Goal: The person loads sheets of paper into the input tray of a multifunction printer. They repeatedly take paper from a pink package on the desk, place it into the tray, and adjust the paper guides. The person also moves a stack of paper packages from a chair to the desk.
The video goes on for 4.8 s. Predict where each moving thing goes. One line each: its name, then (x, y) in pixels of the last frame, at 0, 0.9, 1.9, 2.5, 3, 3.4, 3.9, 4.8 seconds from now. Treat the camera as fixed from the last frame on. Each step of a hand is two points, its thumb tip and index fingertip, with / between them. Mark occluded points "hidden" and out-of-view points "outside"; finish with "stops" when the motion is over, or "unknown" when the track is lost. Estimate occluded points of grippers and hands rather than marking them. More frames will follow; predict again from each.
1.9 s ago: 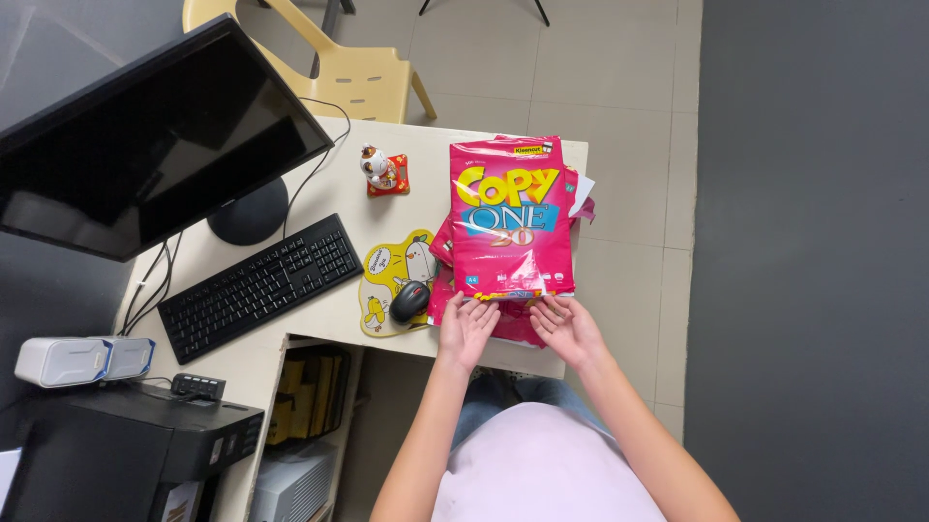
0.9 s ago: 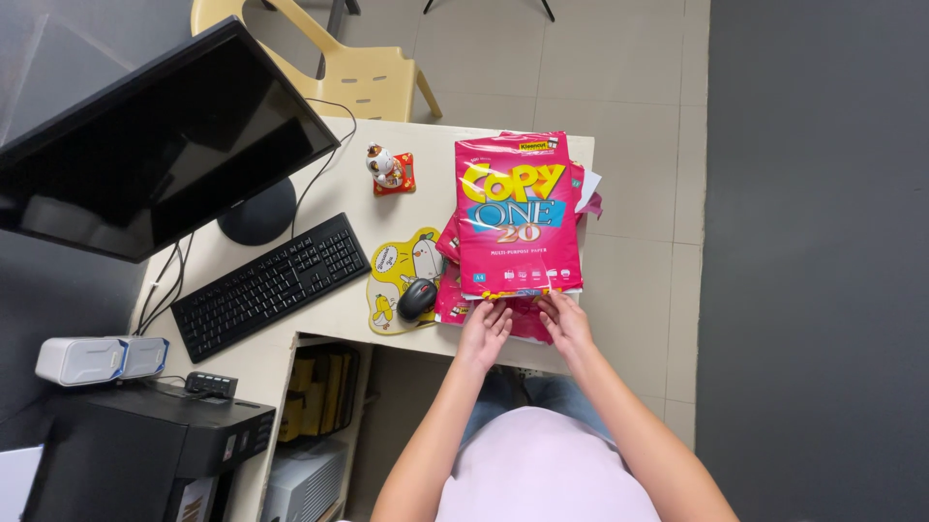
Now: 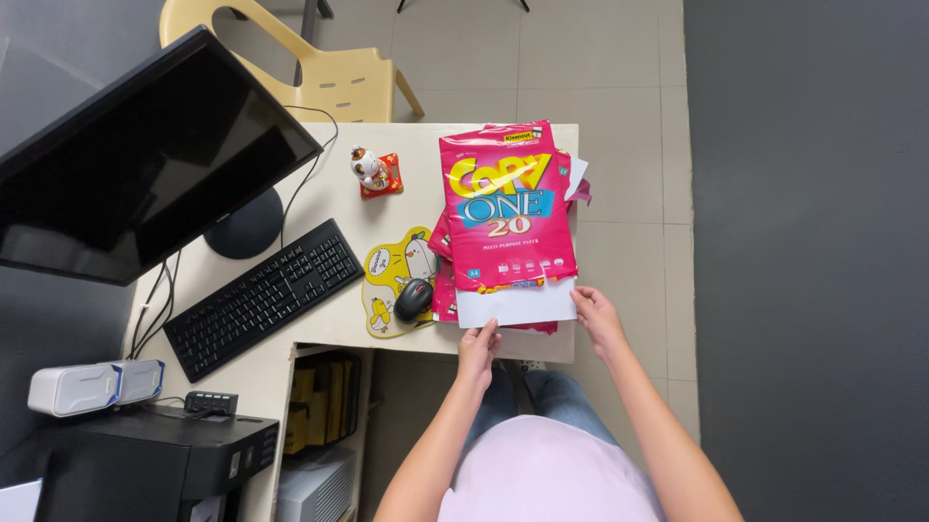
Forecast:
white paper sheets: (515, 303) (523, 333) (565, 249) (518, 211) (389, 309) (212, 441) outside outside
left hand: (493, 321)/(492, 321) (481, 325)/(479, 314) (497, 287)/(490, 276) (477, 266)/(474, 254) (369, 368)/(359, 355) (218, 509)/(214, 506) outside outside
right hand: (577, 289)/(574, 287) (573, 377)/(567, 366) (628, 276)/(621, 260) (576, 246)/(573, 240) (472, 296)/(466, 288) (298, 377)/(305, 371) outside outside

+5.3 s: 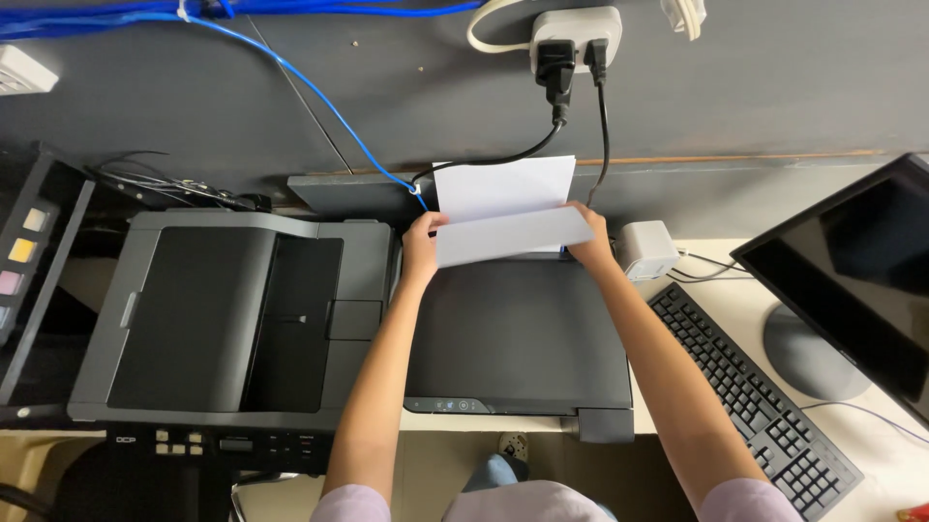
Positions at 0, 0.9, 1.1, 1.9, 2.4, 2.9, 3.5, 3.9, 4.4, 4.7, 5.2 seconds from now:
white paper sheets: (511, 236) (490, 201) (490, 202) (488, 211) (488, 223) (485, 215) (486, 223) (485, 216) (490, 218) (484, 210) (485, 219)
left hand: (450, 228)/(446, 219) (445, 232)/(424, 207) (444, 229)/(426, 203) (444, 231)/(419, 203) (433, 224)/(427, 219) (437, 229)/(425, 214) (430, 225)/(425, 222) (429, 225)/(426, 219) (431, 224)/(425, 216) (438, 231)/(419, 206) (439, 233)/(423, 207)
right hand: (560, 217)/(560, 208) (535, 228)/(559, 193) (530, 218)/(561, 169) (543, 221)/(563, 177) (540, 220)/(566, 166) (543, 217)/(562, 165) (536, 220)/(567, 173) (541, 202)/(565, 156) (548, 211)/(559, 204) (536, 214)/(565, 167) (541, 200)/(543, 175)

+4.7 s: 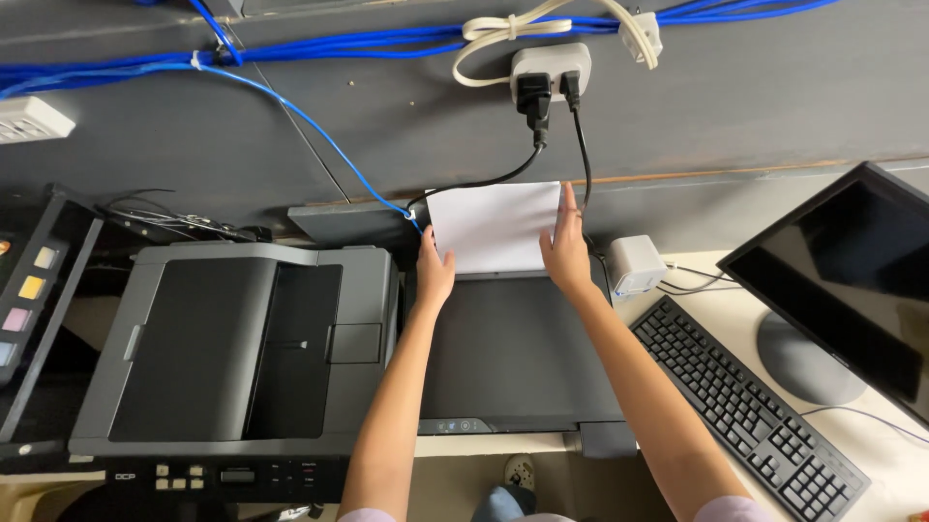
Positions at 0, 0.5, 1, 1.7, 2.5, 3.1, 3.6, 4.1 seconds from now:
white paper sheets: (493, 229) (495, 238) (498, 255) (527, 318) (536, 334) (536, 320) (542, 322) (529, 306)
stack of white paper: hidden hidden (498, 245) (528, 307) (537, 324) (536, 313) (542, 315) (530, 299)
left hand: (448, 250)/(430, 226) (450, 251)/(433, 227) (447, 251)/(441, 253) (461, 308)/(459, 300) (474, 323)/(460, 309) (474, 325)/(462, 311) (485, 331)/(473, 306) (473, 320)/(468, 305)
right hand: (545, 231)/(572, 186) (549, 218)/(551, 194) (552, 248)/(550, 239) (600, 298)/(601, 285) (611, 313)/(642, 281) (599, 333)/(596, 320) (597, 341)/(593, 331) (589, 331)/(592, 330)

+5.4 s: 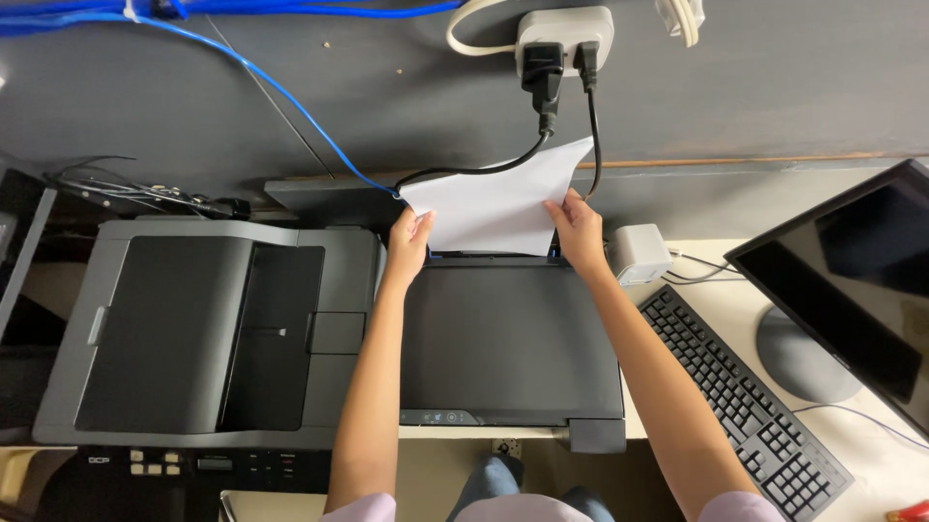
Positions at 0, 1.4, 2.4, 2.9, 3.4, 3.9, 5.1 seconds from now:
left hand: (433, 215)/(436, 205) (440, 209)/(442, 197) (441, 209)/(439, 193) (444, 206)/(440, 192) (443, 210)/(438, 206) (439, 225)/(436, 219) (535, 344)/(539, 321)
right hand: (547, 203)/(551, 199) (547, 200)/(555, 205) (550, 203)/(564, 207) (554, 205)/(566, 210) (550, 210)/(564, 215) (545, 232)/(559, 236) (598, 369)/(610, 339)

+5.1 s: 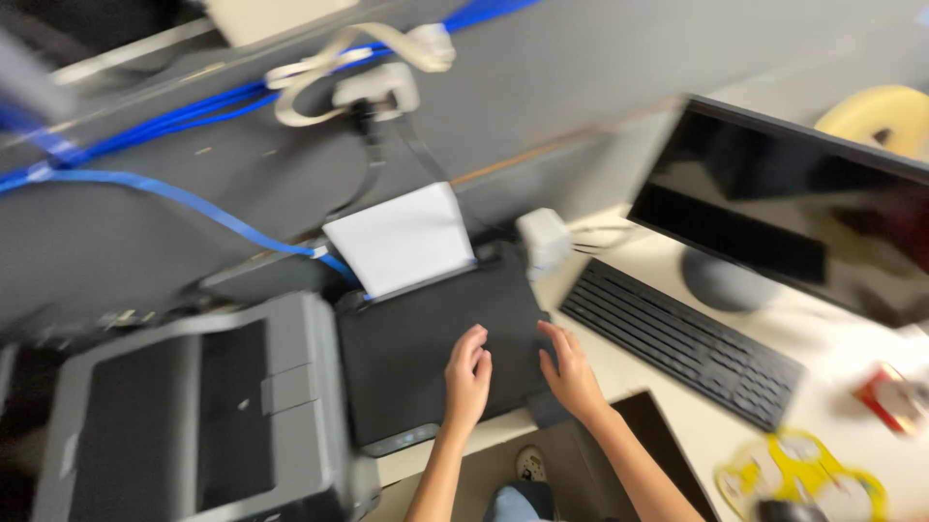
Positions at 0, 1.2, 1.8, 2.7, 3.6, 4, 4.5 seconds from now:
left hand: (485, 352)/(480, 330) outside outside outside outside outside outside
right hand: (543, 354)/(542, 323) outside outside outside outside outside outside

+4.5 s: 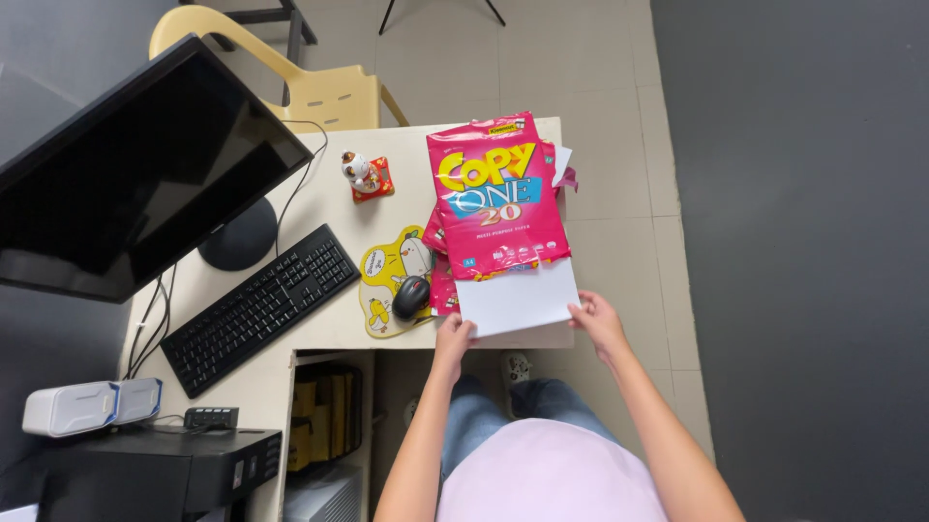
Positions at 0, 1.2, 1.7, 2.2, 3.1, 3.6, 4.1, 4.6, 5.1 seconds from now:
white paper sheets: (517, 300) (538, 327) (525, 193) (477, 213) outside outside outside outside outside
left hand: (472, 321)/(472, 322) (480, 333)/(471, 299) (456, 232)/(451, 214) (435, 255)/(430, 245) outside outside outside outside outside
right hand: (572, 302)/(575, 292) (588, 293)/(574, 273) (574, 214)/(569, 202) (536, 231)/(532, 218) (130, 427)/(98, 435) outside outside (52, 520)/outside outside

